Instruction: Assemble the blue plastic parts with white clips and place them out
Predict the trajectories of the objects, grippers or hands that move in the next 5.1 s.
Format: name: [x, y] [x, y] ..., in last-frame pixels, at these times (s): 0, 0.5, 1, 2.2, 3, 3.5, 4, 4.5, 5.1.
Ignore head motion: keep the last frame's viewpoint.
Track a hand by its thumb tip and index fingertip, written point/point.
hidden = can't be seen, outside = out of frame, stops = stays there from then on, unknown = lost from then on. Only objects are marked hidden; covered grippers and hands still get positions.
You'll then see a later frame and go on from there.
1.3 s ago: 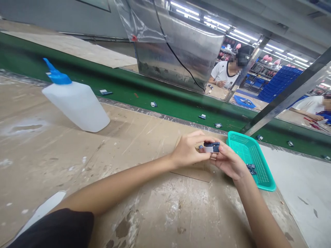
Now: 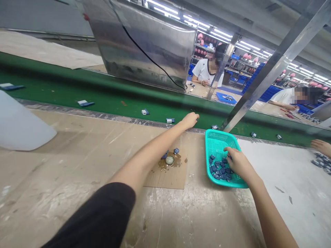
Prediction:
blue part with white clip: hidden [163, 135] [156, 140] [156, 156] [155, 156] [175, 137] [178, 120] stops
blue part with white clip: [145, 112] [145, 112] [145, 112] [145, 112] [145, 112] [145, 112] [145, 112] [197, 122] [147, 138]
small blue plastic cap: hidden [193, 146] [172, 161] [173, 153] [173, 152] [183, 136] hidden hidden hidden
left hand: [196, 121]/[198, 120] [160, 137]/[160, 137] [163, 142]/[163, 143] [168, 162]/[170, 160] [172, 159]/[170, 160] [181, 139]/[180, 140] [201, 121]/[201, 116] [196, 127]/[198, 120] [164, 138]/[169, 134]
right hand: [230, 157]/[223, 152] [194, 150]/[195, 144] [175, 161]/[169, 160] [175, 155]/[185, 149] [172, 163]/[176, 150] [190, 150]/[200, 127] [225, 159]/[218, 161] [222, 150]/[219, 146] [176, 159]/[174, 153]

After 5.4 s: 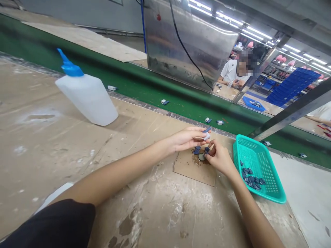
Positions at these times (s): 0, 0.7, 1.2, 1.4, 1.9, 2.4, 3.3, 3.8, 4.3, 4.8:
blue part with white clip: [206, 134] [211, 146] [224, 138] [213, 115] [225, 114] stops
blue part with white clip: [208, 120] [208, 120] [208, 120] [208, 120] [250, 127] [201, 114] [192, 132] [210, 140] [238, 149] [252, 147]
small blue plastic cap: [206, 155] [216, 148] [223, 144] [209, 118] hidden hidden hidden hidden hidden hidden
small blue plastic cap: hidden hidden hidden hidden hidden [229, 152] [209, 147] [213, 152] [233, 158] [249, 152]
left hand: [207, 137]/[211, 133] [212, 151]/[211, 146] [222, 145]/[223, 143] [208, 118]/[209, 117] [236, 133]/[236, 130] [196, 130]/[197, 126] [198, 149]/[197, 146] [209, 156]/[209, 153] [231, 162]/[226, 157] [244, 156]/[248, 151]
right hand: [208, 156]/[208, 149] [217, 147]/[226, 143] [225, 149]/[230, 142] [246, 157]/[241, 149] [250, 167]/[245, 164] [230, 157]/[228, 150] [210, 146]/[213, 144] [215, 153]/[225, 156] [238, 158]/[248, 164] [251, 154]/[259, 163]

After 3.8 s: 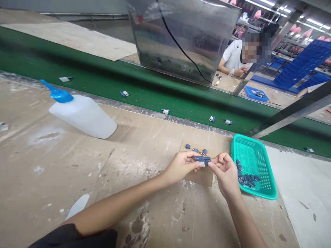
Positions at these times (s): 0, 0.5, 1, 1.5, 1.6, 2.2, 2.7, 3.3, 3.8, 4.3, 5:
blue part with white clip: [201, 161] [218, 167] [234, 163] [218, 121] stops
blue part with white clip: [212, 118] [212, 118] [212, 118] [212, 118] [212, 121] [208, 138] [184, 152] [184, 156] [189, 166] [195, 171] [218, 184]
small blue plastic cap: [207, 161] [226, 168] [241, 163] hidden hidden hidden hidden hidden hidden hidden hidden
small blue plastic cap: hidden hidden hidden hidden hidden hidden [207, 159] [199, 160] [194, 166] [202, 170] [220, 183]
left hand: [204, 166]/[205, 162] [224, 172]/[220, 166] [236, 168]/[240, 161] [221, 117]/[223, 110] [234, 124]/[235, 119] [215, 142]/[216, 137] [184, 159]/[187, 152] [186, 161]/[188, 158] [191, 174]/[191, 171] [200, 178]/[199, 176] [222, 193]/[214, 191]
right hand: [209, 163]/[220, 164] [231, 170]/[240, 173] [243, 166]/[249, 174] [241, 161]/[233, 159] [240, 162]/[232, 156] [242, 163]/[239, 161] [207, 162]/[205, 158] [203, 161]/[197, 158] [197, 168]/[204, 161] [206, 173]/[206, 168] [210, 188]/[216, 187]

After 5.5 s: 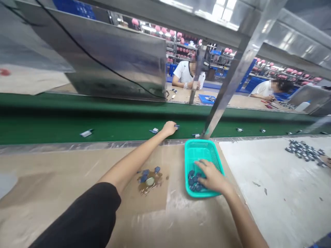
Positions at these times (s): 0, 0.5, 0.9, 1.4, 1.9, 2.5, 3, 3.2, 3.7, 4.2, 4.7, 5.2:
blue part with white clip: [176, 127] [184, 127] [184, 127] [184, 127] [184, 127] [184, 127] [184, 127] [184, 127] hidden hidden hidden hidden
blue part with white clip: [197, 136] [189, 138] [180, 140] [150, 165] [157, 166] [152, 176] [151, 194] [154, 202] [178, 141] [177, 125] stops
blue part with white clip: [154, 130] [154, 130] [154, 130] [154, 130] [154, 130] [154, 130] [154, 130] [154, 130] [154, 130] [159, 138] [165, 149] [158, 149]
small blue plastic cap: hidden hidden [200, 172] [166, 173] [149, 180] [145, 173] [147, 191] [155, 200] [180, 141] hidden hidden hidden
small blue plastic cap: hidden hidden hidden hidden hidden hidden hidden hidden hidden hidden [185, 173] [149, 180]
right hand: [200, 177]/[195, 161] [195, 184]/[192, 181] [199, 174]/[201, 175] [168, 176]/[167, 170] [151, 182]/[147, 181] [147, 175]/[158, 170] [147, 189]/[147, 178] [153, 201]/[152, 179] [193, 169]/[196, 153] [215, 182]/[205, 182] [184, 175]/[184, 171] [152, 181]/[148, 181]

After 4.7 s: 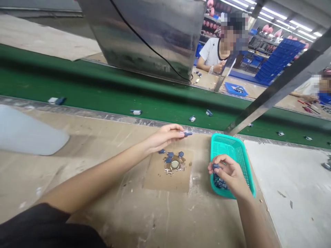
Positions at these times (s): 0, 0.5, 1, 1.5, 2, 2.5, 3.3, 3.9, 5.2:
blue part with white clip: [186, 134] [170, 134] [166, 146] [165, 153] [180, 162] [202, 115] stops
blue part with white clip: [192, 118] [192, 118] [192, 118] [192, 118] [192, 118] [192, 118] [182, 133] [177, 141] [211, 138]
small blue plastic cap: [216, 166] [176, 163] [187, 152] [181, 155] [194, 162] hidden hidden hidden hidden
small blue plastic cap: hidden hidden hidden hidden hidden hidden [180, 163] [197, 146] hidden
left hand: [186, 134]/[185, 131] [171, 134]/[175, 136] [176, 153]/[178, 152] [180, 161]/[183, 158] [193, 166]/[188, 168] [212, 118]/[215, 114] [185, 137]/[190, 131] [183, 143]/[185, 145] [208, 135]/[205, 140]
right hand: [215, 168]/[214, 164] [178, 165]/[175, 164] [187, 156]/[193, 153] [184, 159]/[190, 157] [184, 165]/[190, 163] [225, 176]/[216, 171] [183, 166]/[179, 165] [198, 149]/[207, 149] [211, 159]/[218, 144]

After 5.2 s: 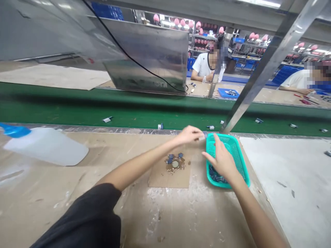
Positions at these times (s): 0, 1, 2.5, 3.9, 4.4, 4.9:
blue part with white clip: [202, 136] [187, 117] [187, 117] [187, 117] hidden hidden
blue part with white clip: [210, 127] [160, 137] [151, 157] [197, 148] [192, 121] [192, 121]
blue part with white clip: [160, 126] [160, 126] [160, 126] [160, 126] [171, 128] [178, 129]
small blue plastic cap: hidden [211, 154] [175, 163] [203, 150] hidden hidden
left hand: [201, 136]/[200, 140] [165, 131]/[165, 136] [160, 160]/[165, 159] [197, 149]/[196, 150] [217, 132]/[219, 131] [180, 130]/[185, 126]
right hand: [206, 155]/[211, 142] [211, 155]/[207, 153] [180, 164]/[177, 166] [202, 162]/[206, 154] [229, 173]/[220, 171] [204, 162]/[200, 159]

